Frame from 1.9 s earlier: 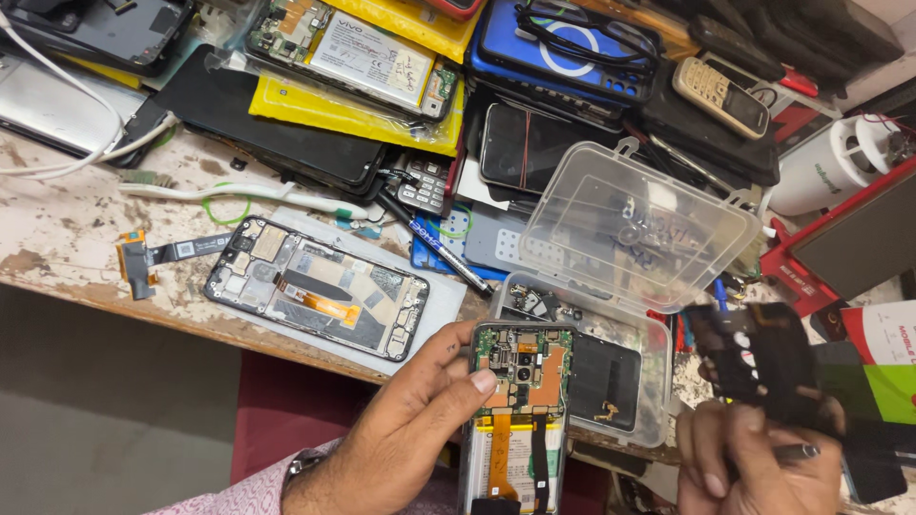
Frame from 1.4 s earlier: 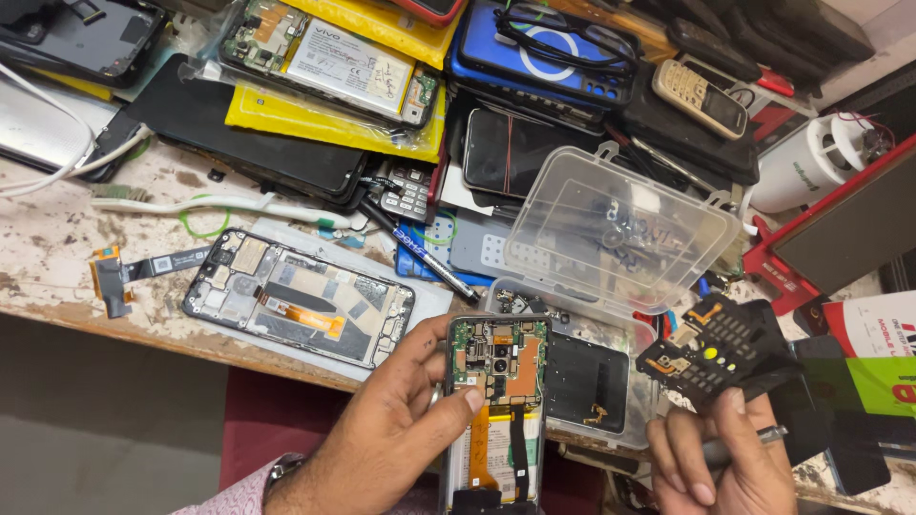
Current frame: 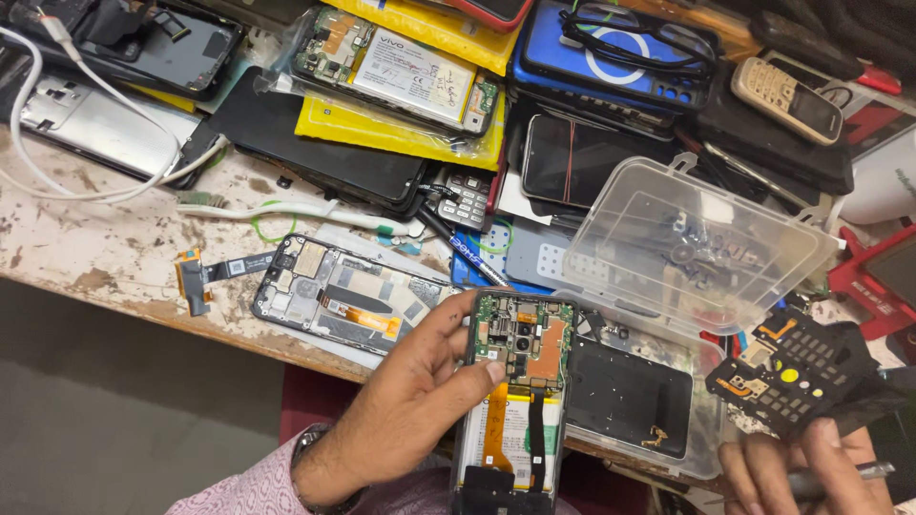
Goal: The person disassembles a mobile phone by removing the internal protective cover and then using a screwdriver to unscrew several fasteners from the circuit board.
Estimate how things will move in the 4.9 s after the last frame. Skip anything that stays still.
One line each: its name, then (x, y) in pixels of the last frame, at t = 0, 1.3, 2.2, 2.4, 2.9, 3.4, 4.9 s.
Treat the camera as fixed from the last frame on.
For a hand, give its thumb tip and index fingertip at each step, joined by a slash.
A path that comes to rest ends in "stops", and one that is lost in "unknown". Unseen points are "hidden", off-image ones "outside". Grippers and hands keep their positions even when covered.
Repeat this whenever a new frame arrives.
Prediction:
opened smartphone with exposed circuit board: (514, 402) (529, 410) (550, 417) (556, 424) (568, 433) stops
black internal protective cover: (796, 375) (804, 382) (759, 410) (756, 394) (787, 415) stops
silver precision screwdriver: (837, 478) (832, 484) (797, 471) (790, 468) (753, 503) (669, 489) (669, 497)
left hand: (495, 369)/(509, 297) (504, 378)/(523, 310) (518, 409)/(535, 316) (523, 415)/(546, 318) (535, 433)/(553, 316) (536, 450)/(557, 316) (534, 437)/(554, 321)
right hand: (828, 426)/(776, 426) (829, 433)/(797, 394) (784, 443)/(803, 437) (750, 456)/(761, 417) (682, 460)/(690, 426) (608, 439)/(621, 416) (607, 442)/(621, 417)

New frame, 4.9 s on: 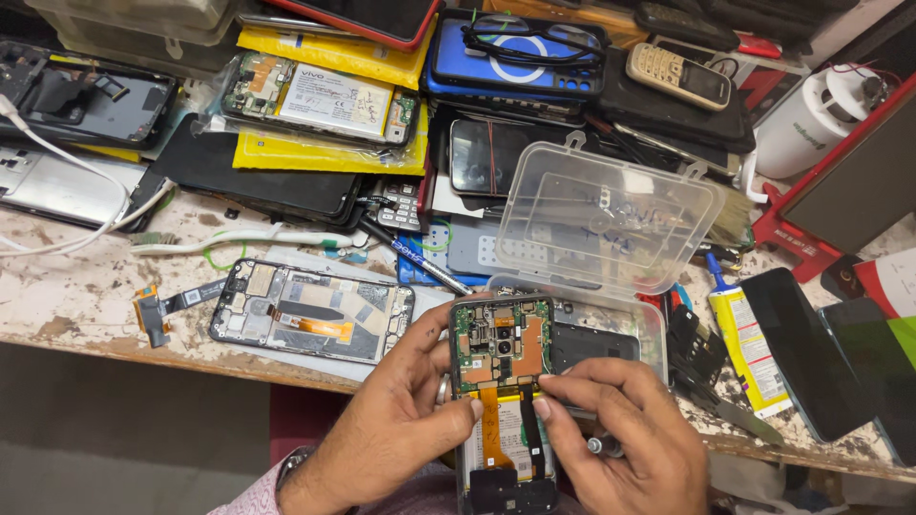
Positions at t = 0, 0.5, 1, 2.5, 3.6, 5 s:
opened smartphone with exposed circuit board: (504, 403) (502, 400) (503, 403) (509, 386) (502, 389) (521, 412)
silver precision screwdriver: (603, 445) (603, 435) (607, 420) (605, 479) (603, 460) (600, 444)
left hand: (471, 412)/(481, 304) (471, 411)/(478, 299) (479, 416)/(486, 300) (487, 415)/(473, 295) (483, 415)/(469, 293) (497, 436)/(499, 315)
right hand: (544, 407)/(552, 380) (544, 400)/(552, 370) (544, 395)/(551, 378) (556, 432)/(550, 374) (541, 444)/(528, 391) (531, 426)/(539, 411)

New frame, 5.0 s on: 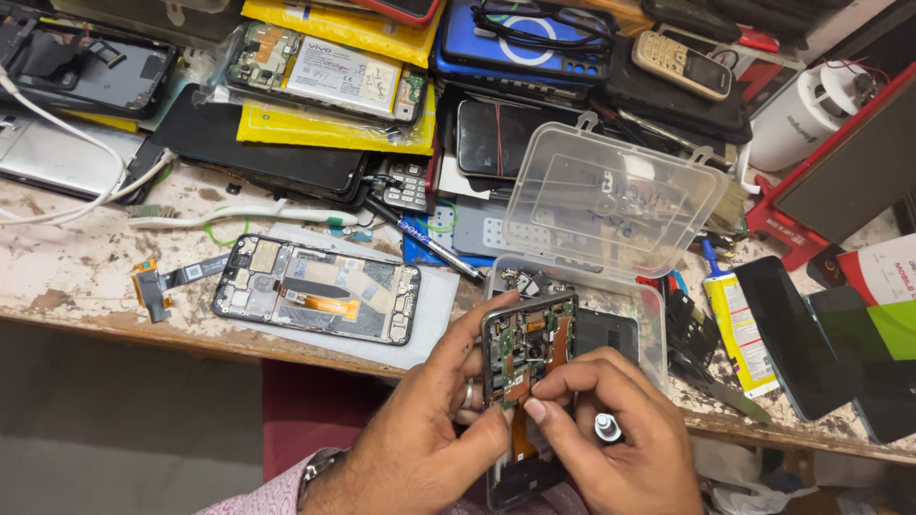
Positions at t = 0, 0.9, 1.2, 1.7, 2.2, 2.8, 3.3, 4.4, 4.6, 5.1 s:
opened smartphone with exposed circuit board: (528, 395) (531, 385) (528, 399) (534, 425) (546, 432) (541, 435) (537, 438) (535, 439) stops
silver precision screwdriver: (605, 426) (601, 447) (646, 449) (666, 456) (678, 485) (707, 437) (647, 435) (642, 397) stops
left hand: (507, 418)/(508, 299) (514, 412)/(516, 381) (497, 400)/(508, 379) (487, 424)/(499, 404) (500, 437)/(505, 408) (499, 439)/(500, 413) (501, 443)/(501, 420) (502, 443)/(503, 424) (504, 445)/(506, 426) (510, 442)/(520, 412)
right hand: (537, 409)/(545, 394) (536, 412)/(550, 402) (568, 397)/(602, 374) (581, 427)/(600, 406) (586, 445)/(611, 423) (830, 461)/(729, 421) (745, 477)/(660, 426) (736, 384)/(664, 389) (733, 368)/(660, 381) (732, 354)/(660, 376)

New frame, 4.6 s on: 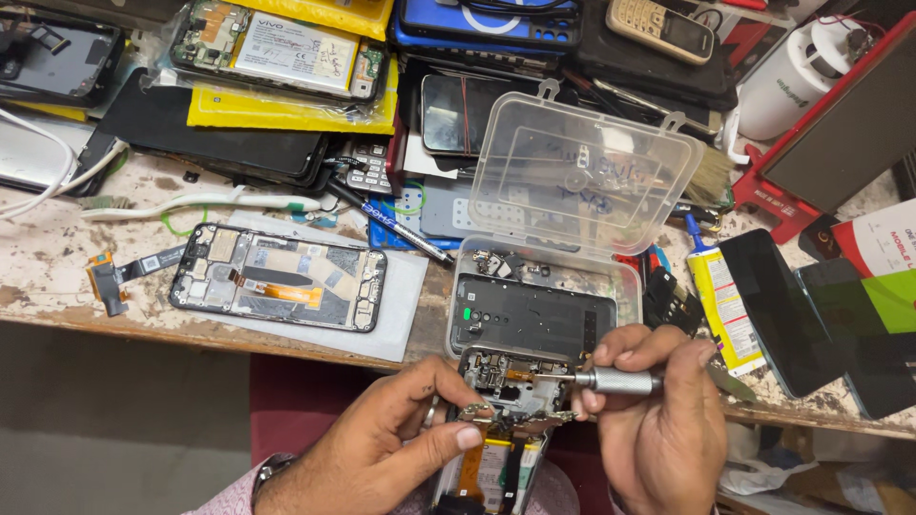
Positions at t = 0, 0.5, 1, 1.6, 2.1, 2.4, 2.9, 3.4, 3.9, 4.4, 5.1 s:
opened smartphone with exposed circuit board: (502, 432) (500, 437) (497, 442) (505, 449) (502, 451) (500, 450) (505, 452) (506, 451) (503, 449) (507, 443) (566, 317)
silver precision screwdriver: (613, 381) (615, 378) (616, 361) (626, 377) (613, 366) (617, 366) (615, 373) (612, 370) (620, 363) (613, 361) (762, 225)
left hand: (469, 436)/(472, 416) (475, 433)/(488, 401) (477, 442)/(496, 403) (477, 455)/(498, 416) (478, 457)/(497, 415) (477, 459)/(496, 411) (487, 457)/(498, 397) (490, 456)/(506, 391) (492, 453)/(513, 382) (491, 446)/(511, 382) (533, 356)/(595, 271)
right hand: (712, 349)/(636, 366) (709, 335)/(634, 360) (678, 290)/(629, 339) (688, 310)/(638, 352) (655, 288)/(619, 337) (661, 289)/(625, 339) (659, 297)/(622, 347) (647, 296)/(615, 345) (658, 288)/(625, 337) (643, 290)/(615, 341) (912, 81)/(775, 192)

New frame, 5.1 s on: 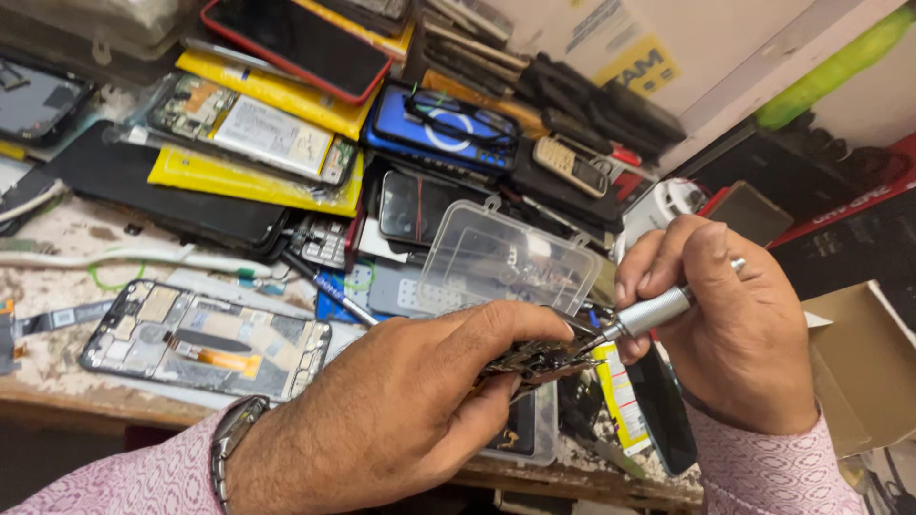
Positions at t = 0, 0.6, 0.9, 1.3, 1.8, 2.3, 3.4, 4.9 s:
opened smartphone with exposed circuit board: (532, 363) (522, 354) (517, 346) (528, 350) (505, 358) (483, 399) (491, 371) (483, 398)
silver precision screwdriver: (651, 310) (628, 310) (626, 315) (631, 314) (697, 350) (551, 426) (555, 363) (555, 370)
left hand: (506, 396)/(554, 329) (499, 381)/(537, 321) (494, 372)/(527, 303) (495, 375)/(532, 301) (487, 352)/(506, 270) (485, 370)/(493, 276) (455, 360)/(466, 309) (463, 365)/(473, 318)
right hand: (717, 233)/(657, 290) (681, 236)/(636, 289) (680, 256)/(636, 299) (675, 247)/(631, 295) (808, 280)/(712, 305) (526, 367)/(530, 347) (527, 338)/(527, 323) (525, 340)/(523, 330)

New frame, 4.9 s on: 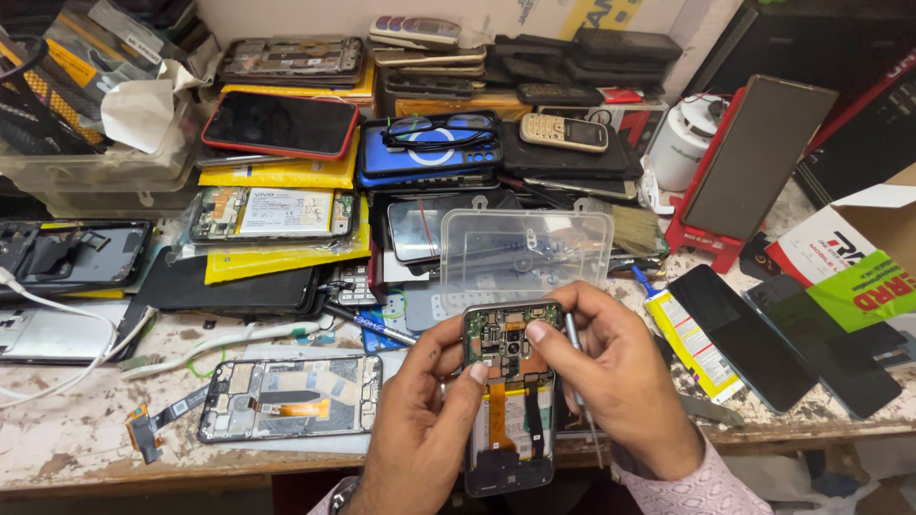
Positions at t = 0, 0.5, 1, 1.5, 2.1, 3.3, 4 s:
opened smartphone with exposed circuit board: (510, 398) (503, 397) (503, 397) (501, 398) (492, 402) (475, 414) (484, 413)
silver precision screwdriver: (575, 351) (561, 346) (567, 338) (561, 338) (568, 334) (559, 390) (576, 372)
left hand: (479, 372)/(481, 322) (476, 369)/(477, 321) (476, 374)/(477, 326) (469, 368)/(475, 322) (468, 379)/(475, 326) (481, 349)/(476, 330) (483, 378)/(478, 315)
right hand: (535, 329)/(534, 320) (522, 333)/(522, 314) (528, 332)/(528, 321) (525, 338)/(520, 310) (528, 338)/(526, 324) (514, 389)/(514, 320) (536, 364)/(531, 303)

